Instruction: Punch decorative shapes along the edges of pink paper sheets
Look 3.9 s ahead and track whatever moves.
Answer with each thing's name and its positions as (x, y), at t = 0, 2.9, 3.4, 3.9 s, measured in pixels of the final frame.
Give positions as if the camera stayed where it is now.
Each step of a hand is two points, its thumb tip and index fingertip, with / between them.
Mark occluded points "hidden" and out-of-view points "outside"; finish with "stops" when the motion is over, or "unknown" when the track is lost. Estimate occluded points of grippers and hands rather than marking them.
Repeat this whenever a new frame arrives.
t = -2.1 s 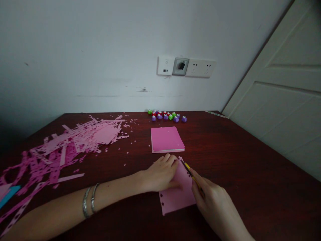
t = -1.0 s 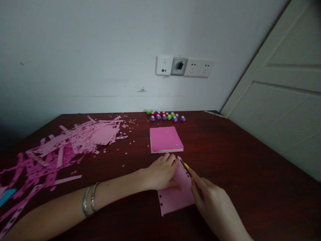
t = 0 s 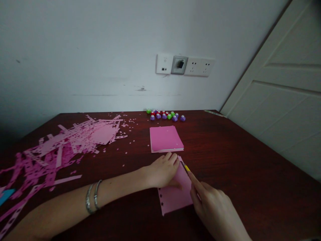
yellow utility knife: (189, 171) hidden hidden (257, 229)
left hand: (184, 189)/(181, 161) (183, 190)/(180, 161) (183, 191)/(181, 161) (189, 163)/(184, 153)

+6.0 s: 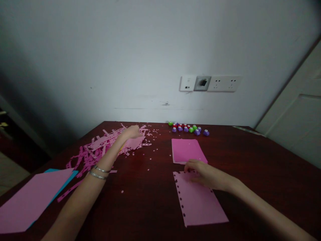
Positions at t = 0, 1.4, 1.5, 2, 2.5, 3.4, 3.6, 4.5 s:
light pink paper square: (198, 195) (172, 154) (174, 152) (170, 150) (174, 151) (172, 122) (172, 122) (175, 120)
right hand: (192, 176)/(186, 174) (169, 145)/(175, 147) (170, 144)/(175, 146) (171, 144)/(174, 143) (172, 143)/(176, 142) (176, 125)/(174, 123) (177, 125)/(176, 123) (179, 123)/(178, 122)

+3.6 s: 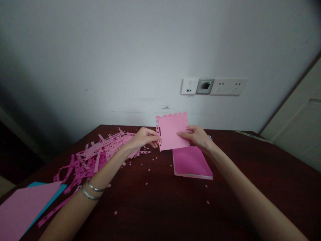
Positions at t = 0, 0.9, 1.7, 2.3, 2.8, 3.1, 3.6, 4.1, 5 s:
light pink paper square: (173, 131) (176, 129) (174, 161) (176, 153) (177, 173) (175, 171) (176, 176) (174, 175) (170, 180)
left hand: (162, 138)/(161, 141) (163, 144)/(162, 148) (158, 138)/(160, 133) (159, 150)/(157, 152) (171, 148)/(167, 153) (171, 149)/(167, 153) (173, 151)/(168, 156) (170, 150)/(166, 155) (170, 156)/(166, 160)
right hand: (178, 134)/(177, 131) (181, 131)/(180, 129) (179, 159)/(180, 156) (183, 140)/(184, 141) (172, 149)/(171, 152) (172, 151)/(171, 154) (171, 157)/(172, 160) (171, 156)/(174, 160) (171, 164)/(171, 169)

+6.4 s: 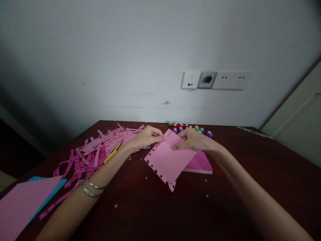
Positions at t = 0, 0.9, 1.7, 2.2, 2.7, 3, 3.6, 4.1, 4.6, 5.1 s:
light pink paper square: (171, 159) (174, 156) (176, 168) (176, 167) (176, 156) (177, 157) (177, 153) (178, 151) (177, 150) (173, 163)
left hand: (167, 140)/(164, 143) (167, 143)/(162, 146) (171, 145)/(162, 148) (169, 142)/(164, 147) (163, 141)/(160, 145) (163, 142)/(161, 145) (162, 138)/(159, 142) (158, 134)/(155, 139) (161, 138)/(159, 140) (172, 143)/(170, 147)
right hand: (174, 150)/(178, 151) (177, 149)/(178, 148) (174, 155)/(171, 152) (172, 154)/(165, 150) (175, 145)/(171, 144) (174, 146)/(171, 143) (174, 147)/(172, 142) (175, 146)/(173, 143) (179, 144)/(177, 142) (171, 150)/(172, 154)

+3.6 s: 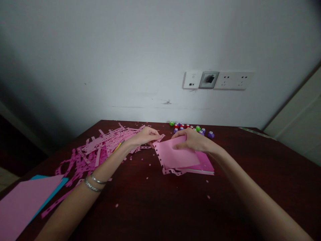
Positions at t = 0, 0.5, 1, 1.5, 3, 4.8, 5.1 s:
light pink paper square: (178, 153) (179, 151) (178, 150) (174, 164) (180, 168) (189, 155) (188, 156)
stack of pink paper squares: (203, 164) (203, 164) (203, 164) (203, 164) (203, 164) (203, 164) (196, 160)
left hand: (163, 138)/(160, 142) (159, 134)/(156, 139) (162, 138)/(160, 141) (173, 144)/(171, 148) (173, 142)/(171, 147) (149, 133)/(146, 135) (182, 150)/(178, 141)
right hand: (175, 147)/(173, 143) (176, 146)/(174, 143) (180, 145)/(178, 143) (172, 150)/(173, 155) (175, 151)/(176, 157) (190, 146)/(190, 146) (195, 156)/(199, 142)

